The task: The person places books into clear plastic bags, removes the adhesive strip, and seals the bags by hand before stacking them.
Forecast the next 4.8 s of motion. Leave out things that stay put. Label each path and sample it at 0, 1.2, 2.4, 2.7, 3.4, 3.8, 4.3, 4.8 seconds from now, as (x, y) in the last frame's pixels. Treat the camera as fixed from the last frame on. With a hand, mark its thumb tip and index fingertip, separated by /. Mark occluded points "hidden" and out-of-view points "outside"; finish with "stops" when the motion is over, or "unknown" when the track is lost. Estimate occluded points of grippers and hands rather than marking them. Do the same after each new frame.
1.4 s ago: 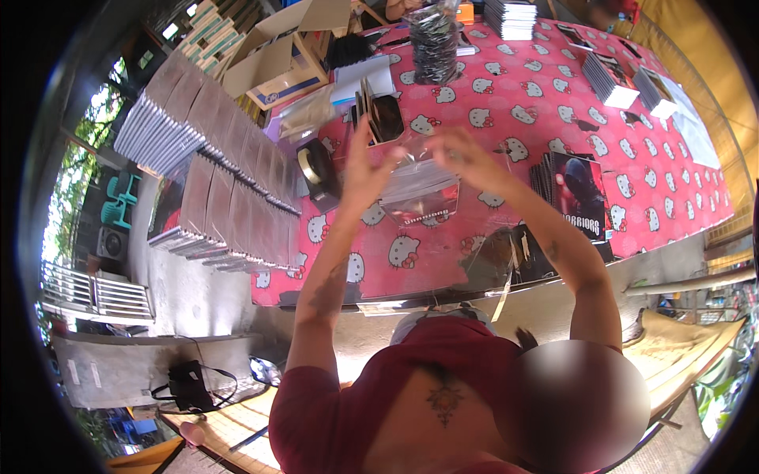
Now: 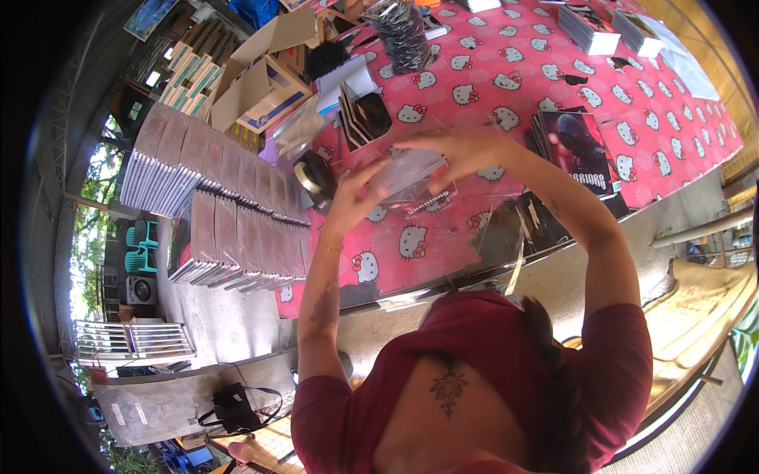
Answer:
bundle of Warriors notebooks in a clear plastic bag: (414, 182) (413, 181) (411, 181) (416, 181) (419, 178) (420, 180) (414, 190) (417, 165)
left hand: (391, 189)/(384, 159) (382, 122)/(384, 127) (389, 154)/(382, 148) (404, 162)/(410, 161) (397, 155)/(401, 146) (395, 159)/(404, 158) (432, 183)/(407, 153) (398, 198)/(373, 176)
right hand: (426, 178)/(403, 155) (417, 154)/(413, 142) (421, 151)/(416, 140) (417, 152)/(413, 138) (423, 151)/(417, 139) (424, 153)/(420, 139) (421, 177)/(411, 158) (457, 186)/(425, 179)

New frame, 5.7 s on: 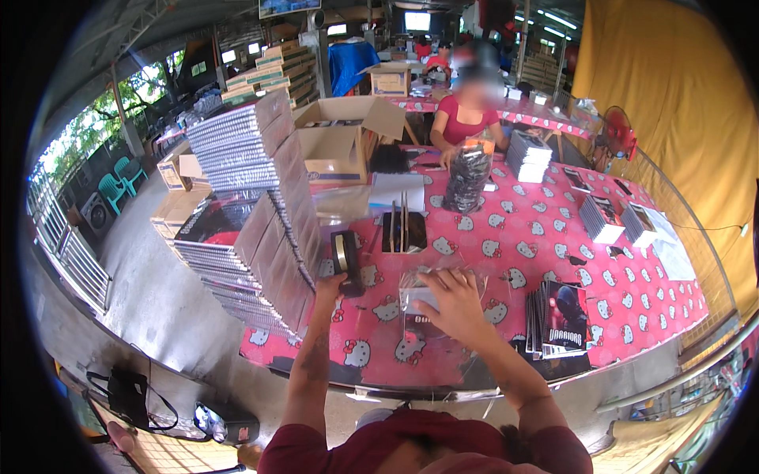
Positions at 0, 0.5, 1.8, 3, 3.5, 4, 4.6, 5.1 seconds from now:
left hand: (341, 276)/(341, 278) (344, 288)/(342, 282) (441, 289)/(448, 275) (417, 312)/(425, 290) (427, 289)/(419, 277) (350, 258)/(345, 260) (337, 292)/(339, 294) (422, 285)/(415, 281)
right hand: (417, 304)/(421, 277) (400, 295)/(409, 284) (444, 328)/(433, 305) (448, 305)/(441, 294) (441, 291)/(439, 274) stops

